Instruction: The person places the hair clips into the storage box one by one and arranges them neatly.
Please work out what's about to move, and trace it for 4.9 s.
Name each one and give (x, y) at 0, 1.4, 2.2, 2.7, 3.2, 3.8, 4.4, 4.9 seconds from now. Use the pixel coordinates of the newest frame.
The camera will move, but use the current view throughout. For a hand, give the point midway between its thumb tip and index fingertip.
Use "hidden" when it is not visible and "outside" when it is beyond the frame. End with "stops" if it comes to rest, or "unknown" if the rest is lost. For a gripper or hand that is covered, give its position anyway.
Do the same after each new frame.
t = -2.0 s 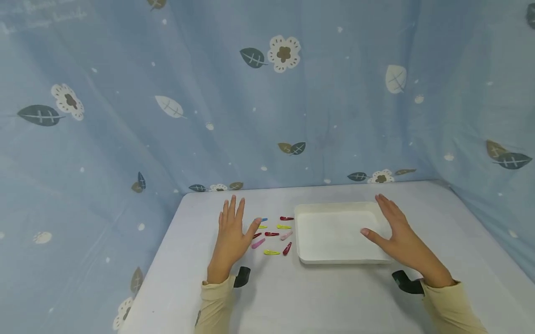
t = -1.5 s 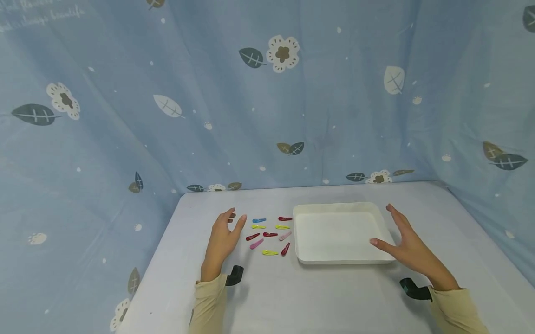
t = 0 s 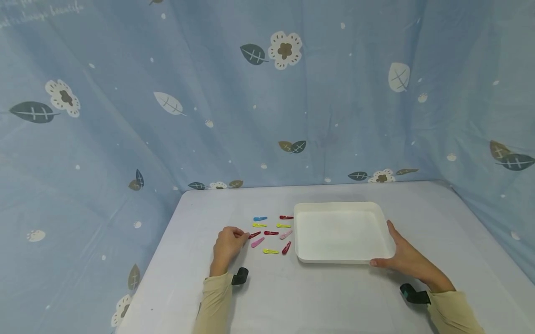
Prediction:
red snap hair clip: (254, 235) (255, 234) (258, 233) (261, 230) (270, 224) (285, 215) (304, 209) (318, 206)
left hand: (244, 239) (245, 240) (248, 236) (251, 232) (261, 226) (278, 216) (296, 210) (309, 207)

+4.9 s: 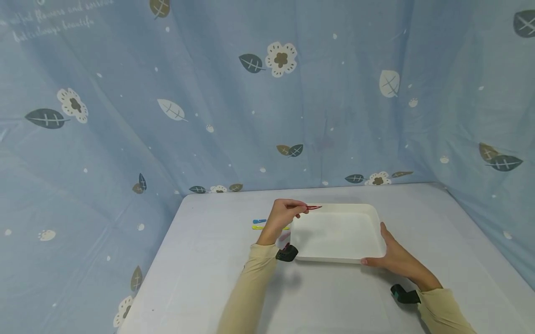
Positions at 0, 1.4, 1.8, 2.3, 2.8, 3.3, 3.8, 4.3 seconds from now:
red snap hair clip: (314, 207) (333, 209) (336, 212) (336, 215) (336, 219) (335, 221) stops
left hand: (306, 208) (325, 210) (329, 212) (329, 215) (329, 220) stops

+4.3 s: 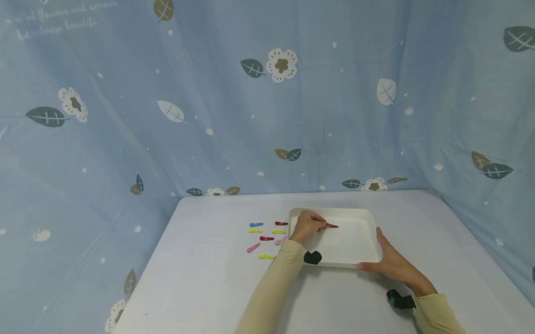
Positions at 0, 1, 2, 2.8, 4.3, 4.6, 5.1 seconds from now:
left hand: (325, 226) (323, 224) (296, 202) (258, 206) (254, 232) (255, 235) (259, 239)

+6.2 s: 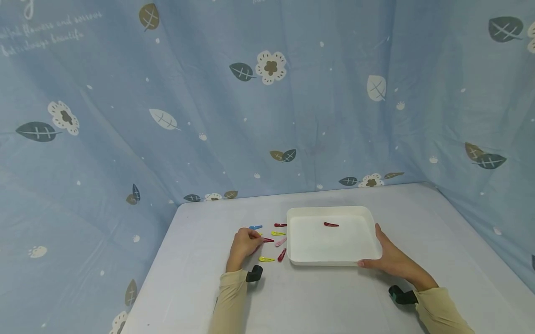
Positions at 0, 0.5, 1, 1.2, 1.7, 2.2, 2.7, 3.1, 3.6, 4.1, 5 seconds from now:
red snap hair clip: (267, 240) (268, 240) (269, 237) (270, 234) (273, 231) (283, 225) (293, 219) (301, 219) (310, 217) (319, 218) (327, 221)
left hand: (259, 242) (260, 240) (261, 238) (261, 236) (265, 231) (275, 226) (285, 220) (293, 220) (302, 218) (311, 218) (319, 223)

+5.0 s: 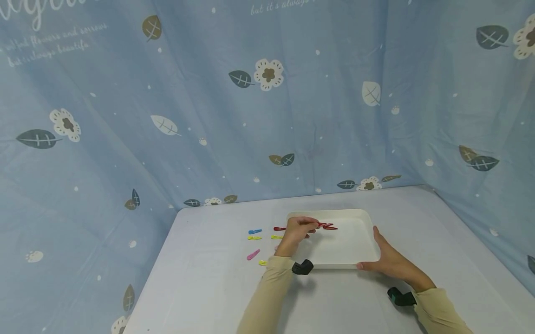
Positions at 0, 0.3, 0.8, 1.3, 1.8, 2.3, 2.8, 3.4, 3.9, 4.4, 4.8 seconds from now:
red snap hair clip: (325, 224) (327, 225) (328, 228) (330, 230) (330, 232) stops
left hand: (318, 226) (319, 227) (322, 230) (323, 232) stops

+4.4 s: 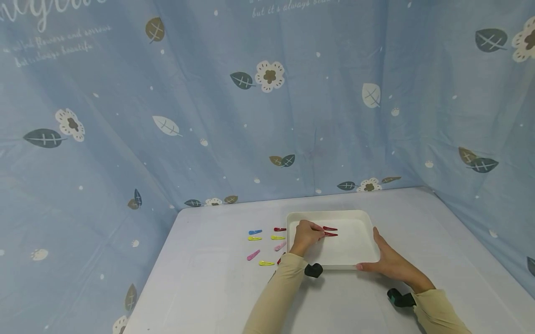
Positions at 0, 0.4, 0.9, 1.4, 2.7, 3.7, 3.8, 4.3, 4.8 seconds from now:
left hand: (324, 236) (323, 236) (320, 231) (309, 220) (270, 214) (269, 227) (270, 228) (274, 231) (275, 232)

